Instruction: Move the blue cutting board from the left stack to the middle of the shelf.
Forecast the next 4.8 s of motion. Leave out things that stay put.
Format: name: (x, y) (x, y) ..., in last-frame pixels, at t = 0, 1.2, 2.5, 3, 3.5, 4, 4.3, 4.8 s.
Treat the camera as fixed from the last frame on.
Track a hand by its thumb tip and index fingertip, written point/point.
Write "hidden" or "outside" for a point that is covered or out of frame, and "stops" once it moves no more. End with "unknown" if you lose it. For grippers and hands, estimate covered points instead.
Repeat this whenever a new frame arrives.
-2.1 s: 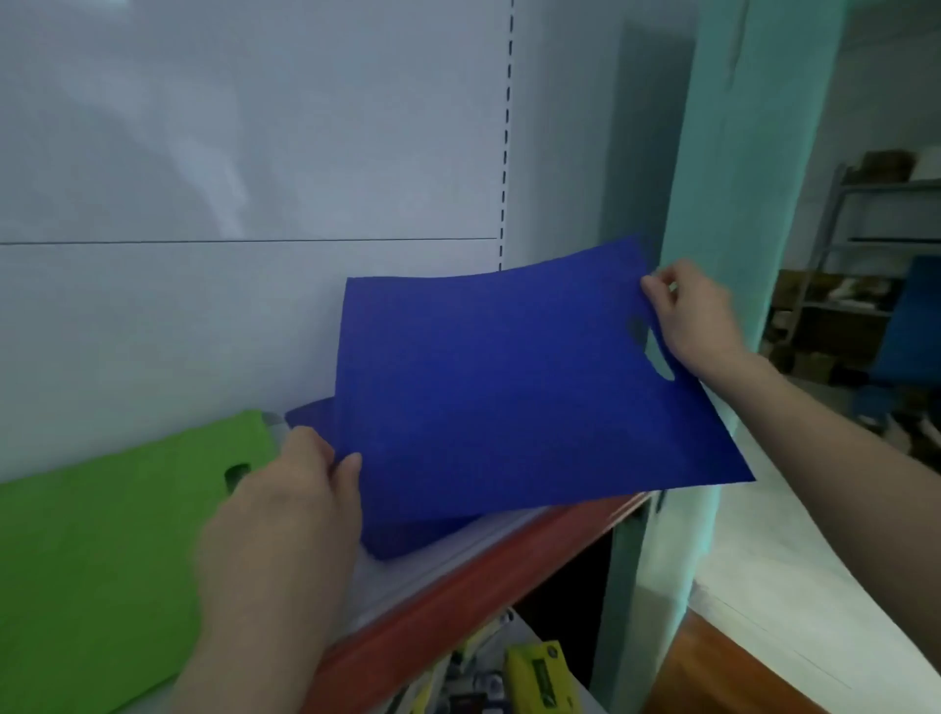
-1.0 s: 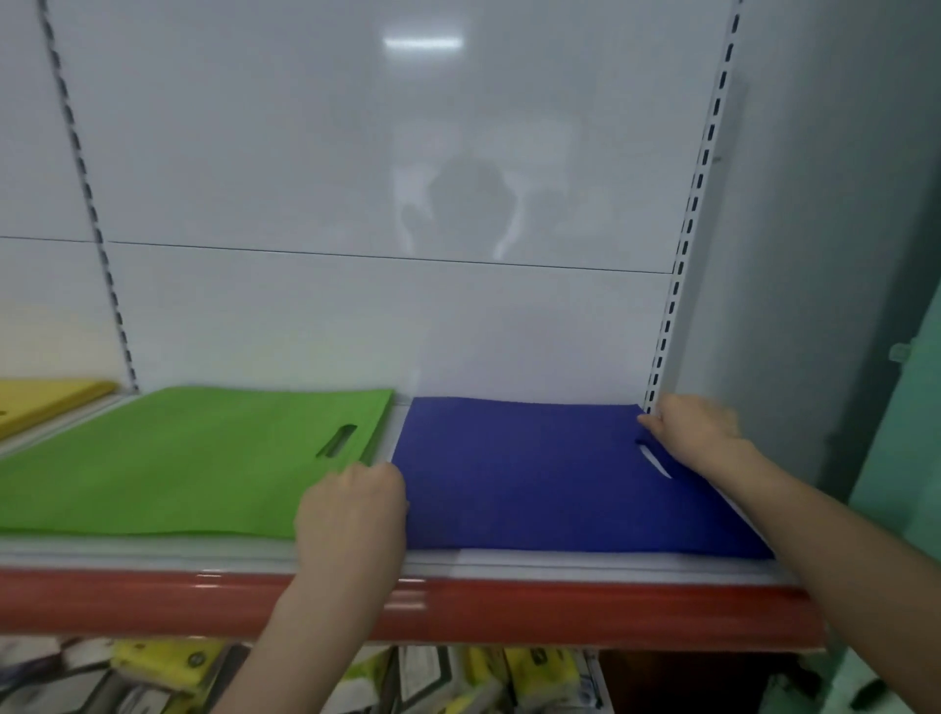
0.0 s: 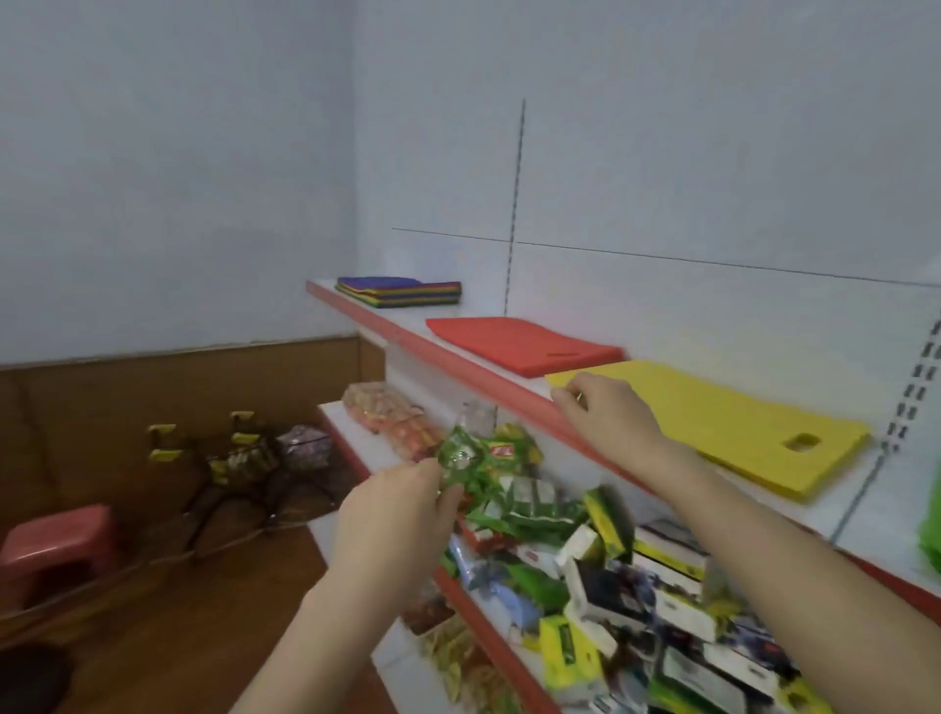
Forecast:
blue flat bag with cut-out handle (cutting board): (382, 283) (382, 283) (403, 290) (396, 286) (377, 269) (392, 275) (411, 297) (466, 378)
left hand: (467, 463)/(441, 483) (249, 314)/(244, 321) (368, 278)/(367, 277) (365, 279)/(357, 278) (339, 260)/(335, 263) (355, 262)/(353, 264) (372, 274)/(368, 277) (427, 324)/(424, 325)
right hand: (555, 383)/(569, 409) (291, 288)/(297, 298) (450, 283)/(448, 283) (437, 264)/(442, 264) (429, 245)/(434, 254) (433, 246)/(441, 259) (447, 266)/(457, 284) (489, 353)/(504, 393)

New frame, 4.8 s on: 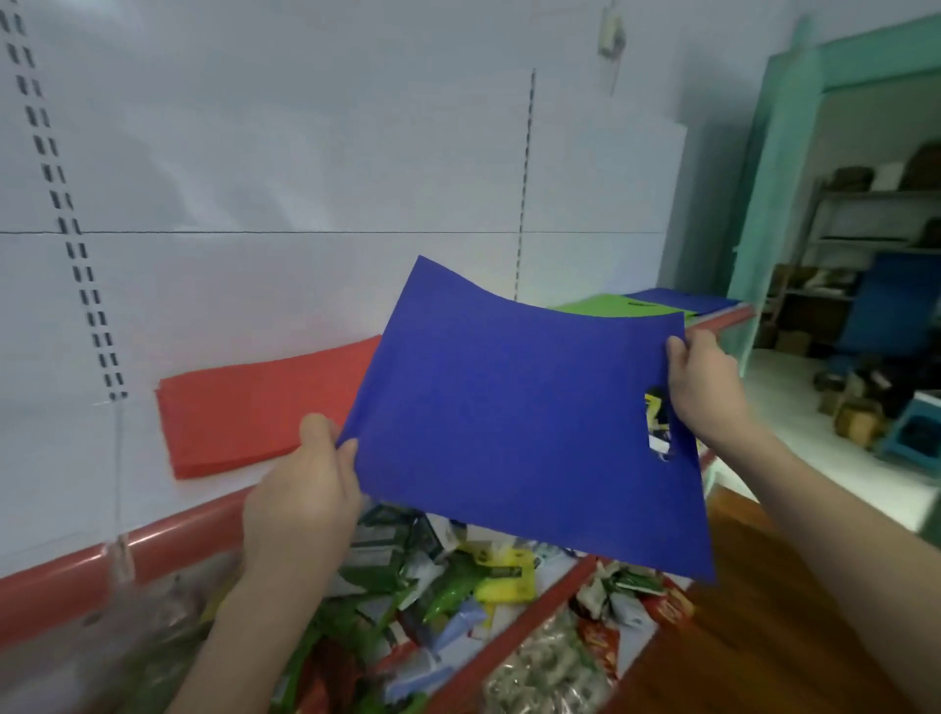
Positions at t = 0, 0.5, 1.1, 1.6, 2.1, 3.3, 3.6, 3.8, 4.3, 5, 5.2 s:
blue flat bag with cut-out handle (cutting board): (522, 420) (653, 383) (754, 358) (795, 332) (774, 305) (679, 303) (674, 305) (678, 304) (681, 303) hidden hidden
left hand: (350, 432)/(332, 440) (555, 355)/(546, 358) (679, 325)/(672, 330) (737, 304)/(729, 307) (726, 289)/(718, 292) (677, 300)/(678, 306) (676, 303)/(672, 307) (676, 303)/(675, 306) (695, 293)/(685, 298) (734, 397)/(738, 420) (755, 466)/(753, 495)
right hand: (674, 334)/(680, 355) (779, 330)/(787, 345) (865, 320)/(867, 331) (890, 298)/(886, 308) (849, 274)/(845, 281) (662, 273)/(663, 281) (661, 287)/(665, 290) (663, 284)/(670, 285) (673, 267)/(669, 275) (657, 338)/(641, 355) (645, 397)/(627, 415)

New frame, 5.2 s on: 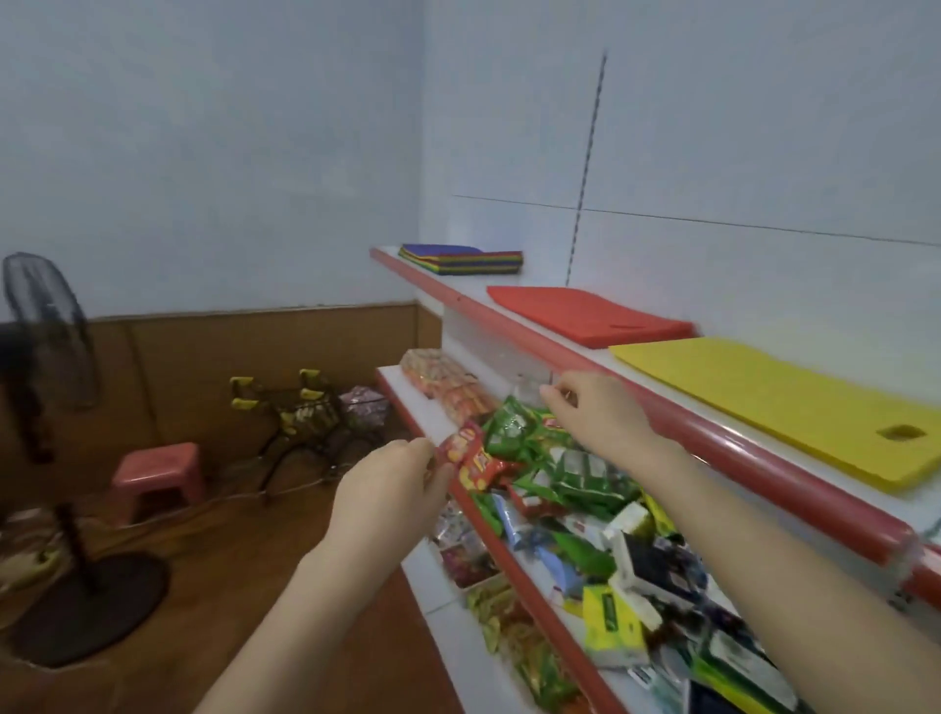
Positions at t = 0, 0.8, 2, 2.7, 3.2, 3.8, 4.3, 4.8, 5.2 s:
blue flat bag with cut-out handle (cutting board): (445, 249) (445, 249) (445, 249) (460, 257) (443, 248) (431, 235) (447, 268) (492, 332) (647, 424)
left hand: (454, 447)/(438, 459) (331, 302)/(326, 309) (403, 243)/(401, 248) (424, 246)/(419, 246) (410, 239)/(407, 241) (405, 232)/(404, 236) (439, 258)/(440, 262) (501, 309)/(507, 311) (640, 353)/(650, 357)
right hand: (543, 380)/(558, 408) (376, 276)/(381, 288) (498, 236)/(499, 244) (510, 251)/(505, 247) (486, 217)/(495, 223) (474, 211)/(484, 219) (482, 242)/(495, 259) (507, 333)/(521, 372) (833, 545)/outside

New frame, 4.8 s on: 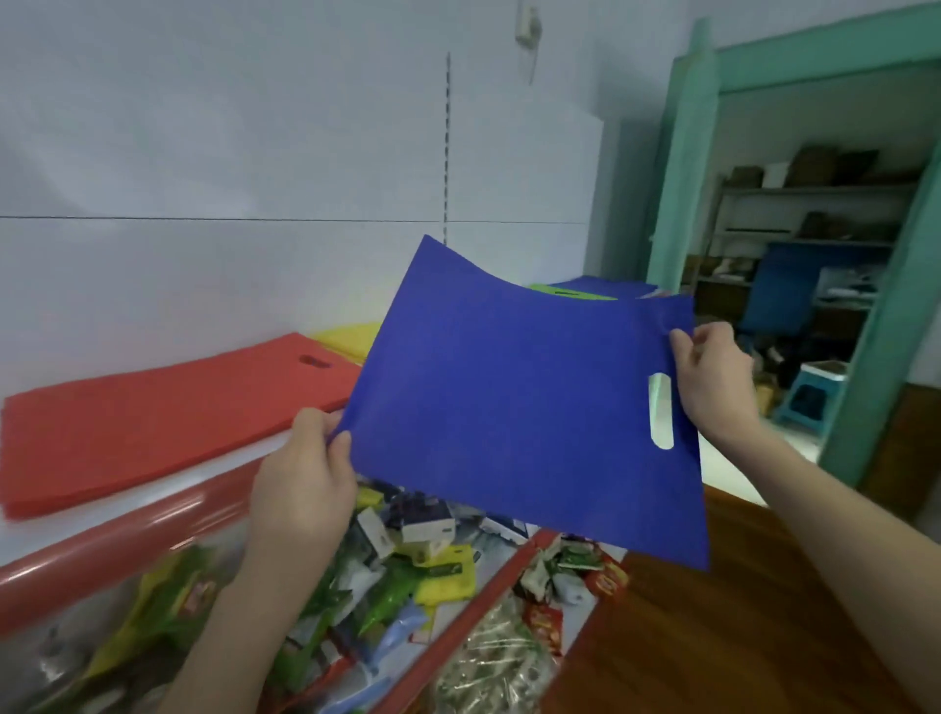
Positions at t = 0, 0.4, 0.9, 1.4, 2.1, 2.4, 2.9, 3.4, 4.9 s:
blue flat bag with cut-out handle (cutting board): (522, 400) (610, 345) (673, 326) (699, 300) (641, 267) (613, 263) (601, 294) (596, 296) hidden
left hand: (339, 429)/(333, 429) (496, 339)/(491, 339) (589, 322)/(586, 322) (637, 300)/(631, 301) (600, 283)/(597, 285) (596, 286)/(595, 289) (602, 292)/(598, 299) (603, 291)/(596, 292) (662, 428)/(653, 448)
right hand: (678, 326)/(690, 336) (730, 297)/(743, 305) (770, 293)/(778, 301) (777, 274)/(779, 281) (682, 236)/(681, 241) (632, 227)/(629, 231) (591, 264)/(591, 268) (588, 276)/(594, 279) (582, 383)/(573, 397)

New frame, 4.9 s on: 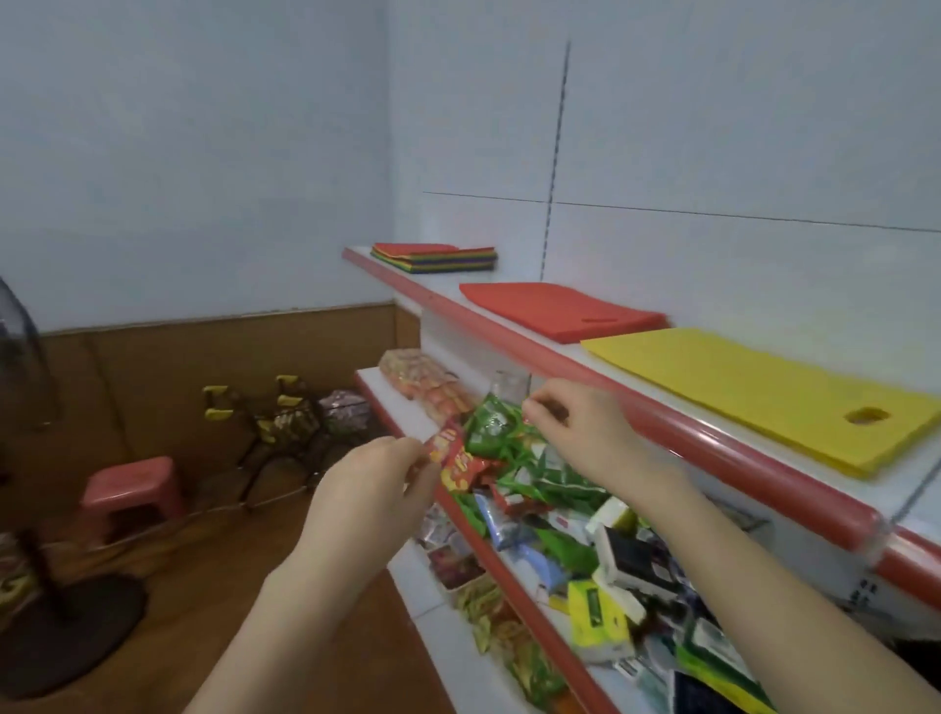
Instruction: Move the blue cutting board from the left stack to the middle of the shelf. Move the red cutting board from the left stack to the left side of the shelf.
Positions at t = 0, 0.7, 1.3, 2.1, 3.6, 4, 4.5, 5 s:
red flat bag with cut-out handle (cutting board): (426, 249) (426, 249) (426, 249) (426, 249) (451, 260) (455, 255) (498, 277) (570, 327)
left hand: (440, 450)/(434, 458) (316, 307)/(316, 313) (306, 263)/(309, 269) (395, 240)/(399, 244) (397, 239)/(392, 241) (391, 230)/(385, 234) (416, 227)/(412, 231) (460, 248)/(462, 255)
right hand: (524, 398)/(524, 411) (351, 293)/(350, 300) (342, 255)/(341, 260) (455, 230)/(460, 236) (465, 212)/(473, 222) (467, 212)/(475, 223) (488, 221)/(498, 236) (551, 250)/(562, 271)

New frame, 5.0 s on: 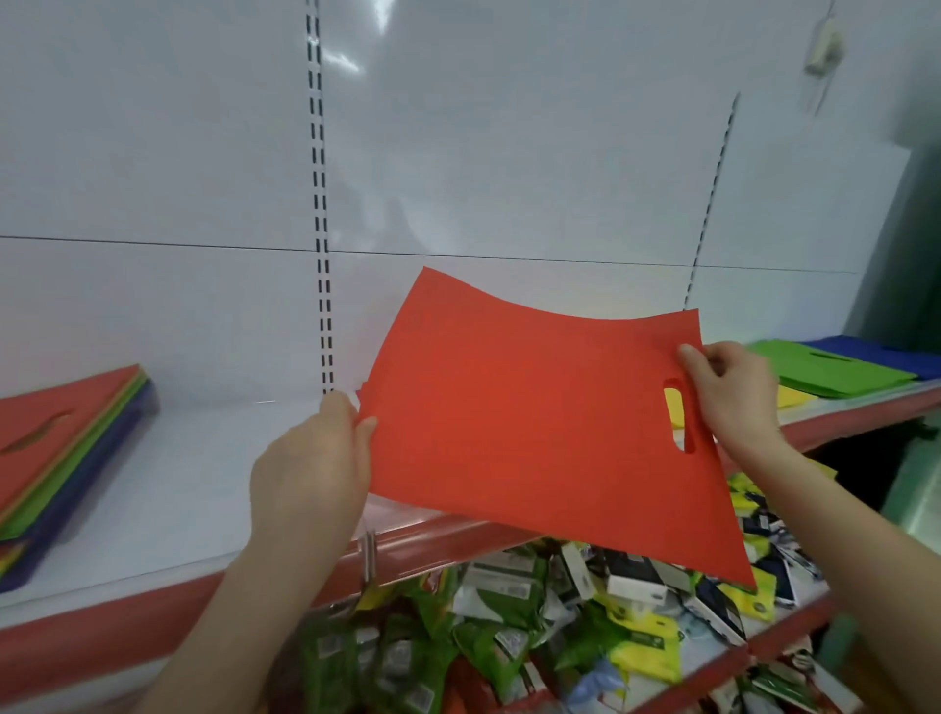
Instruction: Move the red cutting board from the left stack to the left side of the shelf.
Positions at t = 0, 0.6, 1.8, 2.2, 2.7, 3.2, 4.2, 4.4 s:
red flat bag with cut-out handle (cutting board): (541, 424) (506, 396) (474, 411) stops
red flat bag with cut-out handle (cutting board): (44, 434) (44, 434) (44, 434) (44, 434) (44, 434) outside outside outside
left hand: (367, 401)/(345, 414) (394, 396)/(370, 411) (416, 410)/(382, 420) (160, 527)/(129, 569) outside outside outside outside
right hand: (684, 341)/(686, 361) (603, 310)/(610, 319) (523, 324)/(530, 337) (321, 352)/(339, 376) outside/(58, 440) (71, 364)/(116, 383) outside/(44, 319) outside/(32, 300)

